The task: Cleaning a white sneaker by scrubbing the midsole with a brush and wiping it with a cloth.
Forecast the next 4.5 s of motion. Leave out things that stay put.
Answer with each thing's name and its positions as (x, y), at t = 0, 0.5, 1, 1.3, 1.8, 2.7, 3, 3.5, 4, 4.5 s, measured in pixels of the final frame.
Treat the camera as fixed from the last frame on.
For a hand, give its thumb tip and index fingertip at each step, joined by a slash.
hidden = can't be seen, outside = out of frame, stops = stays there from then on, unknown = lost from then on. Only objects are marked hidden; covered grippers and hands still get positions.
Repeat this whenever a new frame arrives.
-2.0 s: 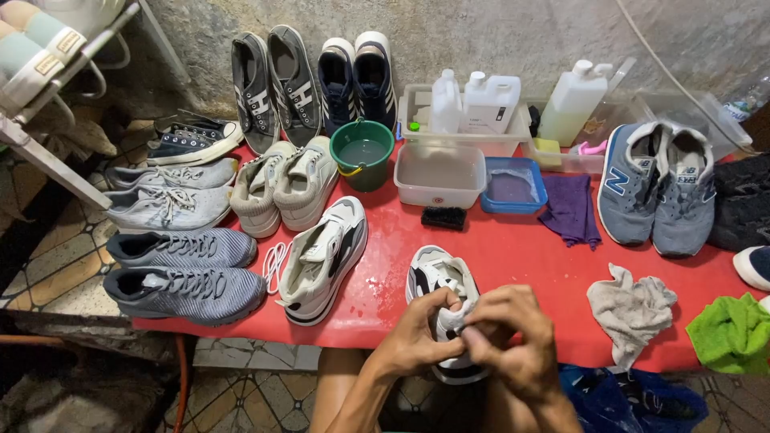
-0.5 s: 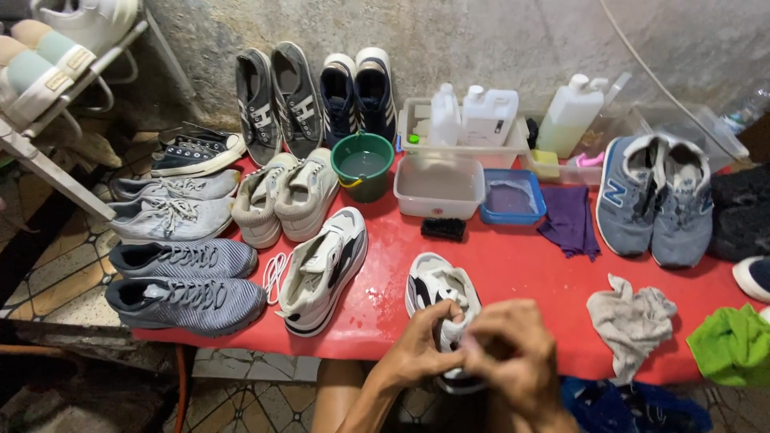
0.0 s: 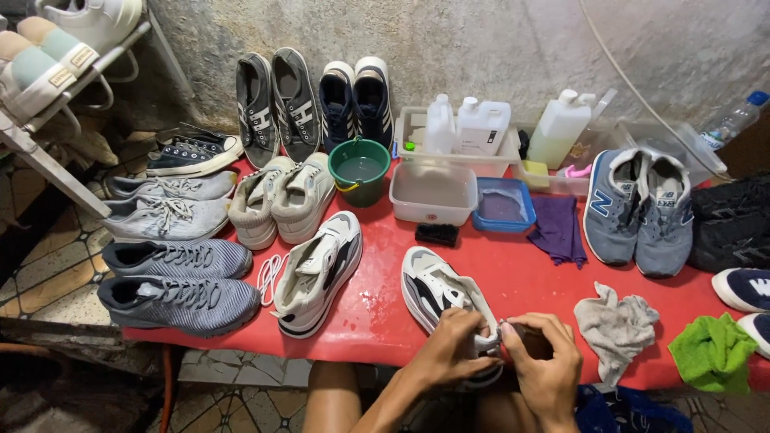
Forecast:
wooden scrub brush: (527, 340) (528, 355) (511, 350) (513, 340) (507, 345) (517, 344) (500, 358) (489, 363) (493, 359) (503, 351)
left hand: (499, 361)/(483, 341) (480, 357)/(470, 338) (482, 352)/(479, 340) (486, 349)/(479, 340) (479, 350)/(484, 329) (485, 361)/(484, 336) (473, 362)/(480, 336) (468, 361)/(476, 357) (472, 356)/(482, 348) (483, 347)/(491, 345)
right hand: (505, 326)/(509, 326) (517, 345)/(519, 339) (478, 351)/(494, 335) (488, 333)/(502, 322) (481, 336)/(494, 326) (495, 328)/(505, 327) (472, 348)/(482, 346) (465, 359)/(477, 342) (469, 355)/(478, 346) (479, 346)/(489, 333)

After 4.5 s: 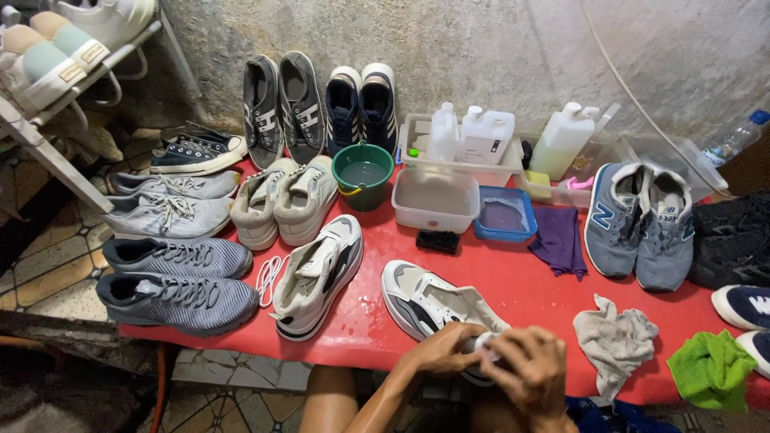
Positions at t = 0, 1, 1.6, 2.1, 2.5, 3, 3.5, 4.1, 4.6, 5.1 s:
white sneaker with black and gray panels: (439, 310) (439, 310) (442, 309) (437, 310) (440, 310) (445, 316) (421, 301) stops
wooden scrub brush: (503, 358) (519, 345) (493, 360) (503, 348) (494, 358) (558, 343) (493, 351) (475, 352) (477, 341) (480, 340)
left hand: (483, 354)/(490, 352) (490, 360)/(488, 350) (478, 356)/(489, 349) (485, 355)/(493, 339) (468, 359)/(492, 350) (489, 369)/(492, 346) (453, 357)/(452, 337) (455, 357)/(455, 338) (452, 357)/(454, 338) (450, 356)/(452, 331)
right hand: (479, 353)/(489, 340) (501, 334)/(511, 331) (480, 350)/(490, 341) (482, 341)/(488, 337) (472, 355)/(480, 343) (552, 329)/(548, 327) (470, 341)/(481, 335) (452, 349)/(459, 338) (455, 337)/(460, 329) (463, 335)/(467, 331)

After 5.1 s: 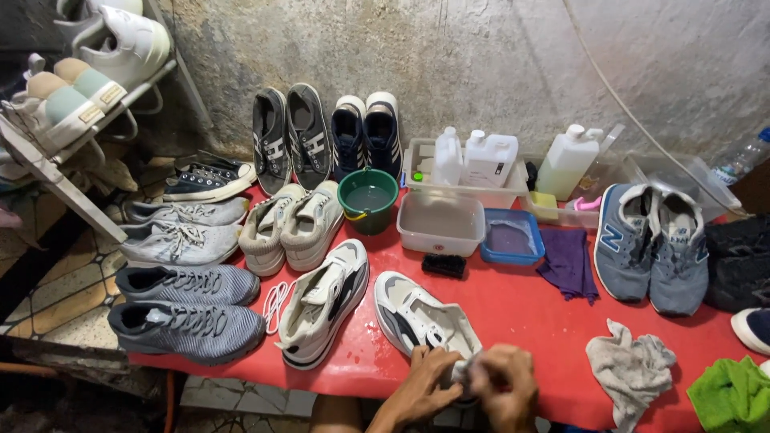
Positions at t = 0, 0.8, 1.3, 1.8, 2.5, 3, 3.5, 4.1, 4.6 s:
wooden scrub brush: (488, 375) (480, 385) (466, 387) (526, 339) (543, 349) stops
green cloth: (729, 396) (729, 396) (729, 396) (729, 396) (741, 421) hidden hidden (461, 363) (482, 349)
left hand: (459, 388)/(461, 362) (456, 389)/(462, 361) (447, 387)/(463, 359) (460, 392)/(461, 365) (464, 395)/(463, 358) (441, 415)/(462, 396) (431, 429)/(453, 383) (452, 388)/(461, 363) (454, 394)/(456, 378)
right hand: (472, 368)/(476, 364) (463, 365)/(469, 364) (444, 381)/(450, 370) (500, 333)/(516, 326) outside/(754, 432) unknown

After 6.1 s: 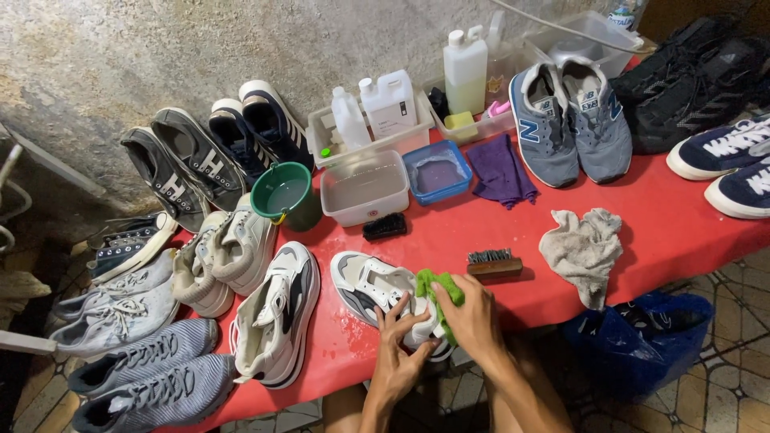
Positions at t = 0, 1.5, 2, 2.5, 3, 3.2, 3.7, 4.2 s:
white sneaker with black and gray panels: (387, 298) (375, 299) (371, 299) (366, 301) (379, 309) (379, 309) (369, 292) (377, 295)
green cloth: (439, 295) (429, 325) (426, 316) (427, 325) (445, 396) (445, 389) (425, 320) (439, 314)
left hand: (436, 346)/(433, 317) (434, 343)/(432, 307) (427, 354)/(435, 316) (419, 328)/(417, 306) (393, 380)/(399, 368) (404, 407)/(395, 367) (410, 330)/(413, 301) (447, 314)/(431, 318)
right hand: (435, 287)/(448, 297) (420, 311)/(435, 307) (439, 338)/(429, 316) (447, 361)/(428, 337) (470, 396)/(470, 386) (460, 402)/(459, 376) (451, 337)/(453, 326) (451, 336)/(452, 328)

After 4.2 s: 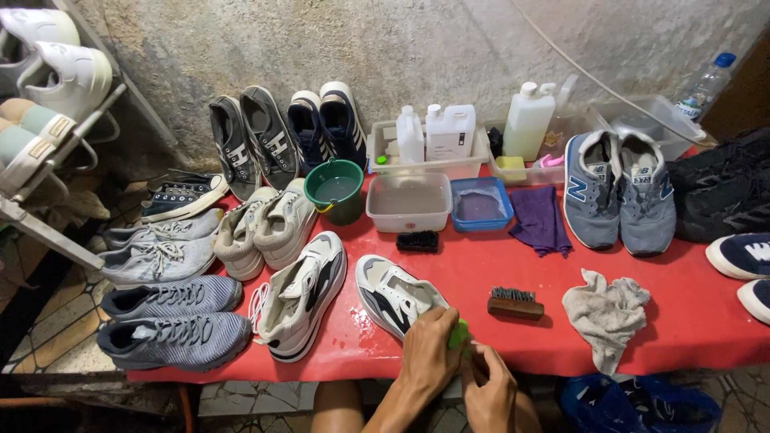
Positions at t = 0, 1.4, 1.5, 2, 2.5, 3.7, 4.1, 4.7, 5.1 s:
white sneaker with black and gray panels: (402, 300) (400, 302) (399, 301) (398, 304) (398, 308) (403, 319) (403, 319) (403, 319) (410, 319)
green cloth: (458, 333) (437, 341) (436, 339) (452, 334) (457, 324) (403, 415) (519, 370) (669, 311) (669, 311)
left hand: (466, 335)/(450, 335) (445, 322)/(452, 322) (444, 320)/(449, 319) (472, 332)/(452, 322) (468, 327)/(453, 325) (402, 430)/(403, 392) unknown
right hand: (462, 358)/(465, 351) (457, 363)/(465, 352) (458, 363)/(465, 351) (461, 371)/(472, 350) (456, 371)/(475, 350) (467, 409)/(456, 394) unknown

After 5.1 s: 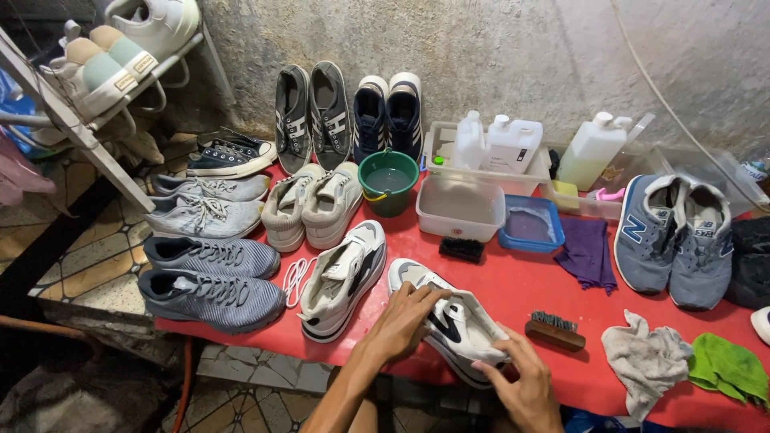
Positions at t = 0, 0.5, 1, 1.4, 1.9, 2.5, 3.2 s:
white sneaker with black and gray panels: (452, 322) (467, 341) (458, 326) (446, 328) (484, 353) (453, 333) (442, 306)
left hand: (418, 323)/(450, 293) (463, 349)/(456, 303) (425, 347)/(421, 326) (455, 390)/(411, 336) (417, 359)/(421, 333) (427, 352)/(407, 320) (416, 342)/(392, 316)
right hand: (476, 366)/(490, 350) (516, 352)/(523, 348) (471, 380)/(506, 357) (456, 413)/(466, 372) (467, 400)/(487, 380) (467, 398)/(484, 370) (550, 334)/(587, 324)

